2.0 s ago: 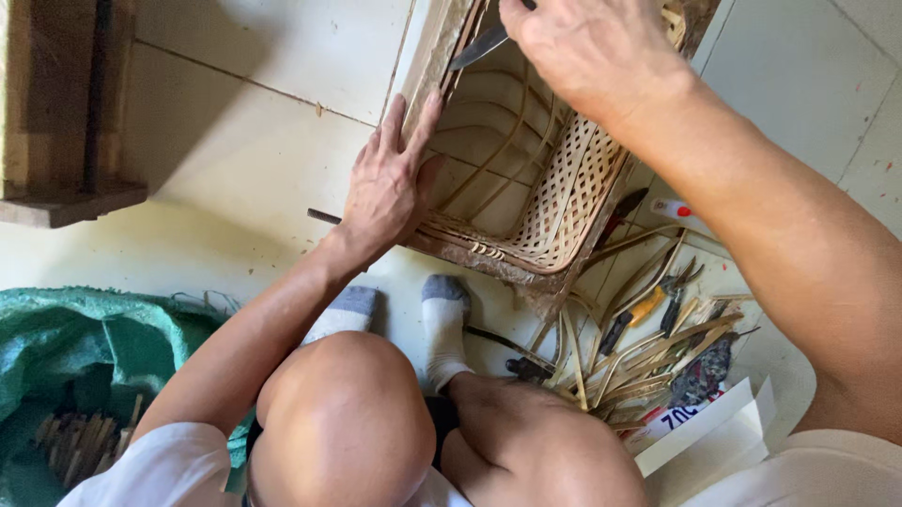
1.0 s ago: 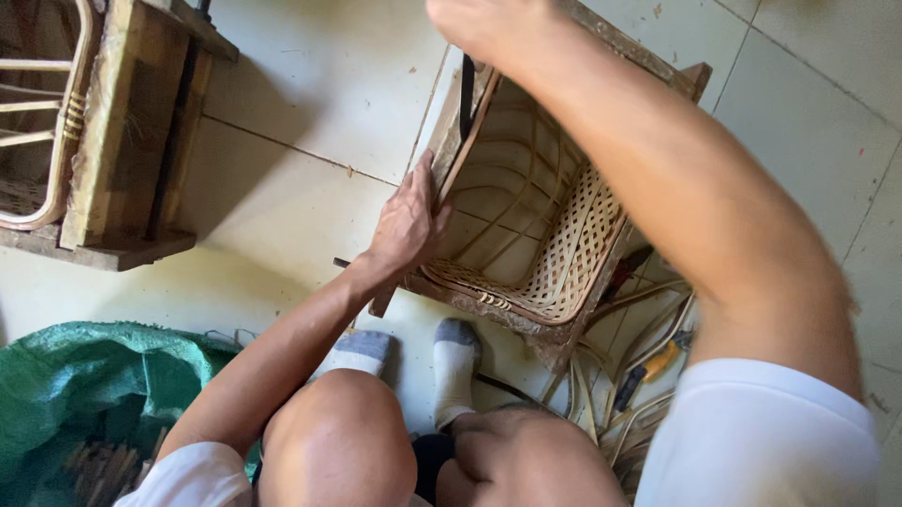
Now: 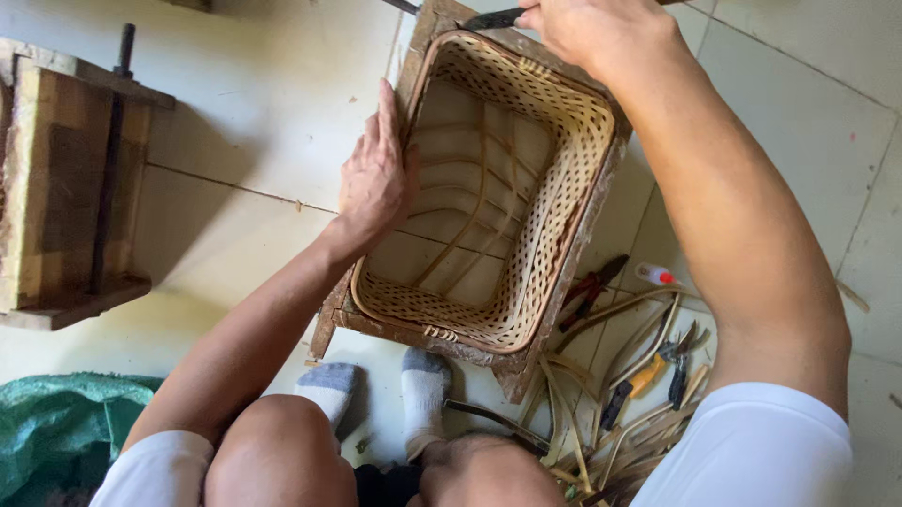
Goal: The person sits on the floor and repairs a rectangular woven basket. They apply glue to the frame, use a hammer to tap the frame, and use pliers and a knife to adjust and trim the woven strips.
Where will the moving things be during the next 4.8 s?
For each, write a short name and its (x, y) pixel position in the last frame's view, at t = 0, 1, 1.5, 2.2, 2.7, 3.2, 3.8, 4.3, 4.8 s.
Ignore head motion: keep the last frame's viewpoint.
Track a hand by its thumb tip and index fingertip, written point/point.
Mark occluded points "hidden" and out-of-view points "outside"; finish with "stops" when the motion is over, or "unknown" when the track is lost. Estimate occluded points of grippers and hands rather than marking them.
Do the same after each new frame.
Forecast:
knife with dark blade and wooden handle: (552, 11) outside outside (443, 50) (405, 45) (554, 97) (703, 149) (623, 88) (679, 120)
left hand: (396, 158)/(372, 83) (391, 168)/(369, 95) (384, 169)/(369, 89) (397, 175)/(405, 121) (405, 167)/(366, 102) (411, 146)/(390, 123) (396, 168)/(365, 107) (398, 160)/(371, 108) (396, 162)/(361, 101)

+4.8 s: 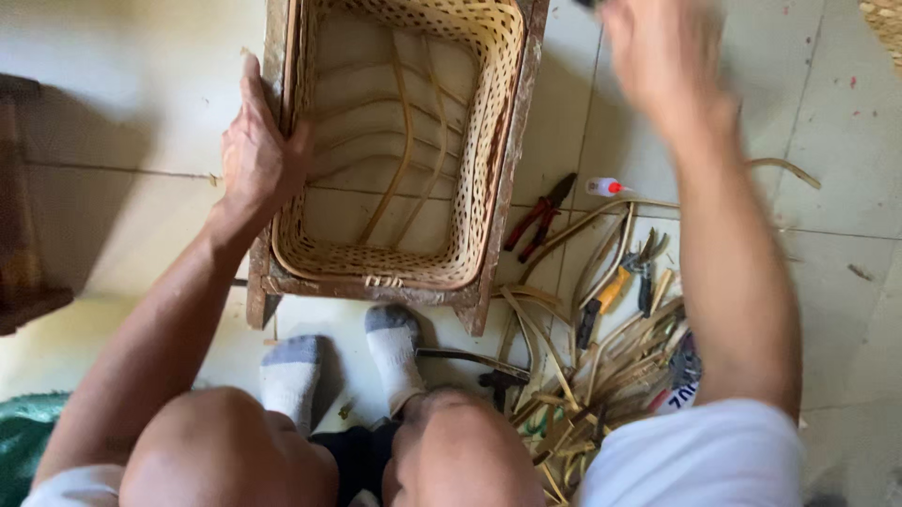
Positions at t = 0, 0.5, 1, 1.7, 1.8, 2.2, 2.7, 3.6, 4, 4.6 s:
knife with dark blade and wooden handle: (599, 4) (561, 263) (568, 243) (569, 197) (568, 186) (561, 226) (549, 225) (516, 374) (529, 374) (520, 367)
left hand: (301, 117)/(240, 53) (487, 192)/(477, 148) (502, 182)/(489, 147) (489, 176)/(484, 147) (486, 176)/(484, 156) (490, 175)/(484, 146) (449, 255)/(448, 220) (411, 321)/(422, 282) stops
right hand: (623, 6)/(623, 12) (543, 218)/(535, 212) (539, 197)/(531, 191) (528, 162)/(535, 174) (526, 157)/(533, 165) (528, 185)/(522, 186) (529, 187)/(519, 180) (502, 346)/(494, 343) (505, 327)/(499, 326) (502, 332)/(495, 323)

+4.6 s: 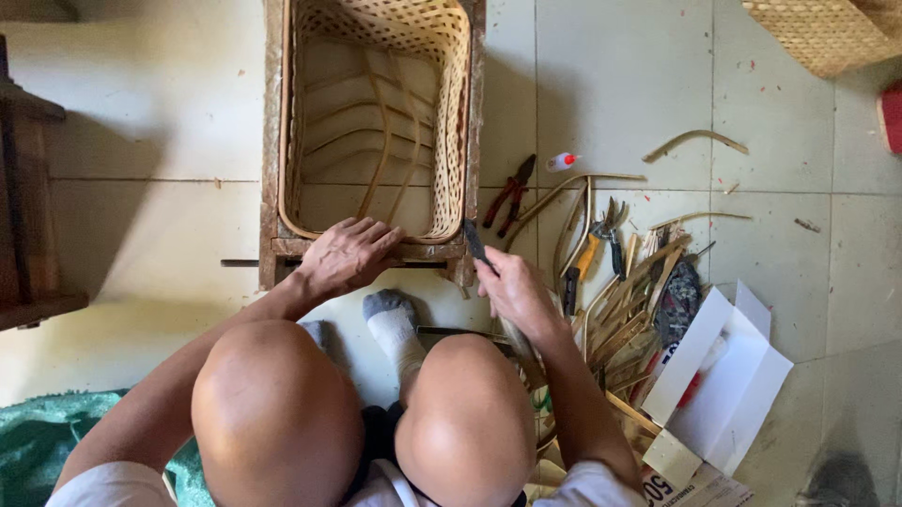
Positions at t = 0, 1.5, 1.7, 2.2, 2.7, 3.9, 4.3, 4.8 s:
knife with dark blade and wooden handle: (499, 296) (499, 292) (500, 294) (497, 276) (498, 265) (529, 301) (517, 300) (518, 302)
left hand: (394, 262)/(399, 229) (397, 257)/(399, 223) (397, 257)/(399, 222) (395, 256)/(401, 214) (347, 246)/(340, 201) (343, 239)/(328, 198) stops
right hand: (477, 263)/(471, 261) (478, 261)/(474, 263) (481, 266)/(478, 268) (487, 257)/(482, 251) (488, 258)/(485, 245) (516, 294)/(517, 291) (505, 295)/(507, 290) (507, 296)/(508, 293)

